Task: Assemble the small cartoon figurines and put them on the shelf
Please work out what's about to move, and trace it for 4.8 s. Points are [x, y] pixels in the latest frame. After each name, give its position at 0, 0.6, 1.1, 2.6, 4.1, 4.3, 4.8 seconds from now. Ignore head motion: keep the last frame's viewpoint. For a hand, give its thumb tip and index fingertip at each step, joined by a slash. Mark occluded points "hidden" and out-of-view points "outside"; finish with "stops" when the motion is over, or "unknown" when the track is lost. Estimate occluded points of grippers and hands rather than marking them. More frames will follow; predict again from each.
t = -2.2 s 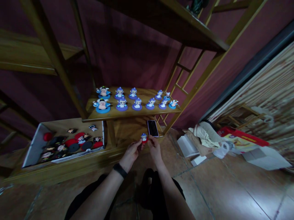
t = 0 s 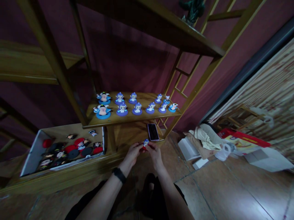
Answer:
purple figurine with red base: [146, 144] [147, 145] [147, 145] [146, 145] [146, 145] [146, 145] [146, 153]
left hand: [145, 145]/[145, 144] [148, 147]/[146, 144] [148, 148]/[148, 146] [147, 148]/[145, 145] [148, 148]/[146, 145] [147, 148]/[144, 144] [144, 156]/[142, 151]
right hand: [147, 145]/[146, 143] [148, 146]/[148, 145] [148, 147]/[148, 146] [149, 146]/[149, 144] [147, 147]/[147, 146] [147, 147]/[147, 145] [146, 157]/[146, 153]

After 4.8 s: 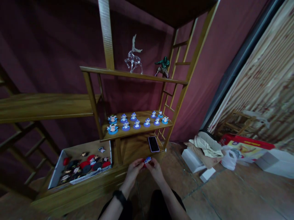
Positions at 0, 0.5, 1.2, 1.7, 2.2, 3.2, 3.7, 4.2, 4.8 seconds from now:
purple figurine with red base: [147, 161] [148, 171] [145, 160] [143, 155] [148, 109] [144, 117] stops
left hand: [145, 163]/[144, 160] [145, 174]/[143, 172] [141, 165]/[139, 162] [136, 158]/[136, 157] [141, 166]/[140, 167] [143, 160]/[142, 161] [144, 158]/[143, 158] stops
right hand: [147, 163]/[147, 161] [149, 172]/[149, 171] [146, 162]/[145, 156] [144, 153]/[144, 151] [148, 109]/[149, 107] [145, 109]/[143, 106] [133, 118]/[130, 117] [131, 117]/[129, 115] [124, 119]/[122, 118]

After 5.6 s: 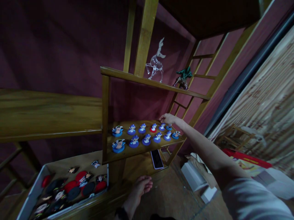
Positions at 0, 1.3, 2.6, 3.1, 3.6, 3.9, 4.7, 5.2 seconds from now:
black-haired figurine: [42, 209] [42, 209] hidden hidden [49, 206] [101, 199] [127, 197] [130, 191]
right hand: [162, 123]/[159, 121] [166, 163]/[162, 162] [129, 208]/[125, 207] [130, 207]/[127, 205] [130, 208]/[127, 206] [124, 201]/[120, 200] [126, 198]/[125, 195] [130, 194]/[127, 187]

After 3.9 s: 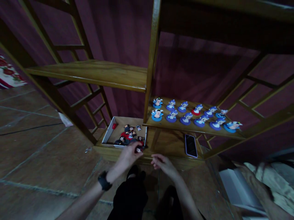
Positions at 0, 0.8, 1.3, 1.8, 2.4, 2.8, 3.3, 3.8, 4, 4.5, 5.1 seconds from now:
black-haired figurine: [139, 149] [157, 158] [161, 155] [164, 155] [175, 156] [173, 154] [170, 155] [167, 157] [169, 157] [167, 152] [167, 156]
right hand: [154, 159]/[151, 158] [156, 158]/[156, 156] [160, 157]/[158, 152] [162, 156]/[161, 150] [170, 155]/[170, 149] [169, 154]/[169, 150] [168, 156]/[166, 152] [167, 158]/[164, 153] [166, 157]/[165, 149] [166, 155]/[166, 154] [166, 158]/[166, 158]

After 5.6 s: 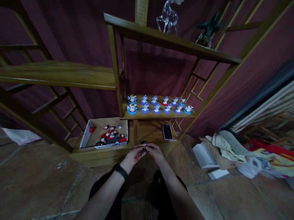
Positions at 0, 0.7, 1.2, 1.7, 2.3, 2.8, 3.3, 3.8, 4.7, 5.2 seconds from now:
black-haired figurine: [144, 144] [144, 157] [145, 158] [145, 159] [145, 157] [145, 156] [145, 157] [145, 160] [145, 156] [145, 156]
round black base: [144, 150] [144, 164] [145, 166] hidden hidden hidden hidden hidden [144, 164] [144, 163]
left hand: [144, 149]/[143, 147] [145, 165]/[142, 163] [145, 165]/[144, 162] [146, 164]/[145, 161] [145, 162]/[144, 160] stops
right hand: [146, 147]/[146, 147] [146, 165]/[146, 163] [146, 164]/[147, 163] [146, 164]/[148, 164] [147, 163]/[148, 162] stops

